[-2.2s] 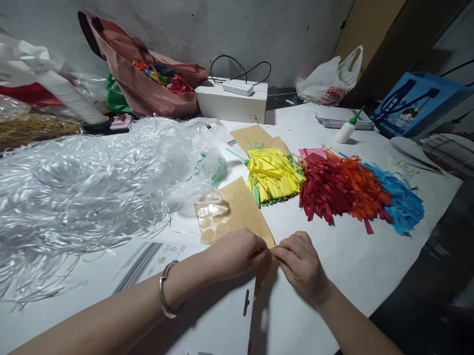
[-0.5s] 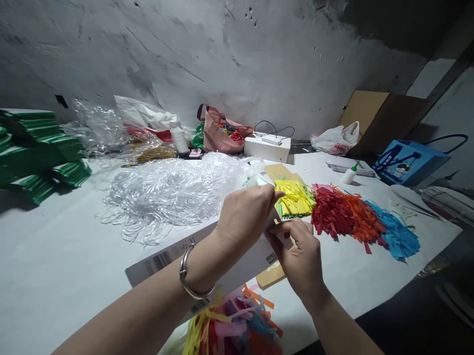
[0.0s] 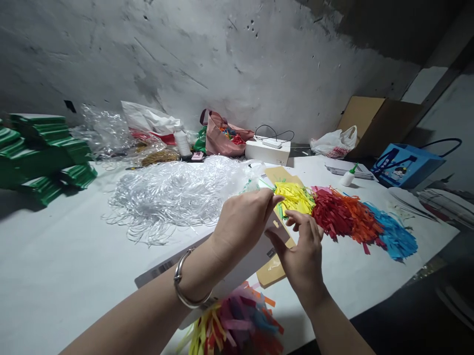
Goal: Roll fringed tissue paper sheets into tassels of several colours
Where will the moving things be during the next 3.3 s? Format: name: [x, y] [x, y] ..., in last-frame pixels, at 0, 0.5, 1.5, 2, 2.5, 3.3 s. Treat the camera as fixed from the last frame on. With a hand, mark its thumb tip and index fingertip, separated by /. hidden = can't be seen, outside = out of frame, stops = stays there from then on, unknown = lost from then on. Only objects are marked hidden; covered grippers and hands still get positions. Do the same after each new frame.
white printed tassel garland box: [218, 266] [219, 276] [204, 273] [33, 342] outside outside
bundle of multicoloured tassels: [236, 321] [236, 321] [236, 321] [236, 321] [236, 321] [260, 308]
left hand: [278, 197]/[266, 209] [284, 199]/[269, 211] [230, 176]/[230, 189] outside outside/[92, 331] outside/[135, 348]
right hand: [272, 227]/[285, 214] [266, 239]/[278, 248] [300, 266]/[286, 233] [195, 333]/[159, 327] outside [244, 320]/[223, 289]

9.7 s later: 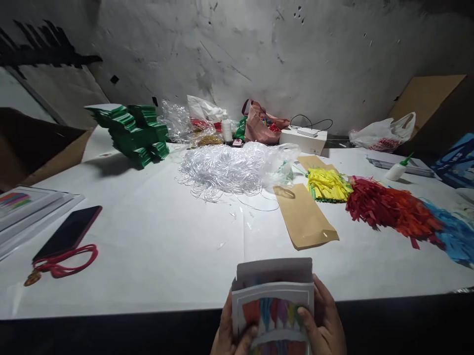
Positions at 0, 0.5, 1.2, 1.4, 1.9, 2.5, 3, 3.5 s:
white printed tassel garland box: [273, 316] [275, 310] [290, 316] [292, 319] stops
left hand: [247, 323]/[232, 291] [241, 299]/[242, 280] [259, 285]/[255, 279] [273, 291]/[267, 305] [273, 292]/[272, 292] [276, 306]/[276, 310] [276, 299]/[280, 298] [279, 304]/[282, 290]

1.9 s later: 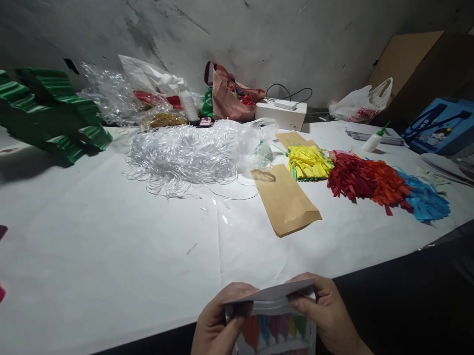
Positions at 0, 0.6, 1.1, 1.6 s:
white printed tassel garland box: [274, 330] [272, 342] [272, 337] [271, 337]
left hand: [248, 305]/[249, 302] [250, 329]/[253, 326] [252, 313]/[258, 307] [256, 316]/[261, 296]
right hand: [289, 300]/[286, 293] [296, 307]/[288, 310] [299, 301]/[279, 291] [289, 307]/[271, 300]

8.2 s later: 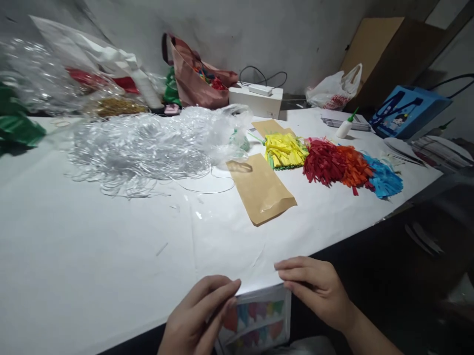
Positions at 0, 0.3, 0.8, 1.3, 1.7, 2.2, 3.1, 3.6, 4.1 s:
white printed tassel garland box: [256, 320] [200, 276] [190, 262] [160, 253] [171, 235] [152, 244] stops
left hand: [209, 299]/[222, 287] [148, 227]/[155, 223] [150, 225]/[162, 225] [169, 204]/[168, 215] [198, 194]/[196, 201] [269, 206]/[276, 218] [268, 201]/[272, 218] [267, 202]/[272, 224] [220, 216]/[223, 213]
right hand: [290, 283]/[281, 273] [165, 344]/[156, 281] [163, 300]/[157, 251] [192, 216]/[187, 216] [291, 201]/[290, 191] [283, 203]/[280, 199] [281, 200]/[274, 199] [285, 206]/[278, 203] unknown

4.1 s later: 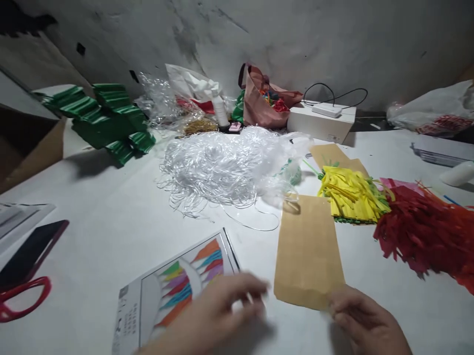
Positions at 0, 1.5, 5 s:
white printed tassel garland box: [176, 294] [190, 334] outside
left hand: [260, 300]/[264, 287] [179, 292]/[183, 299] outside

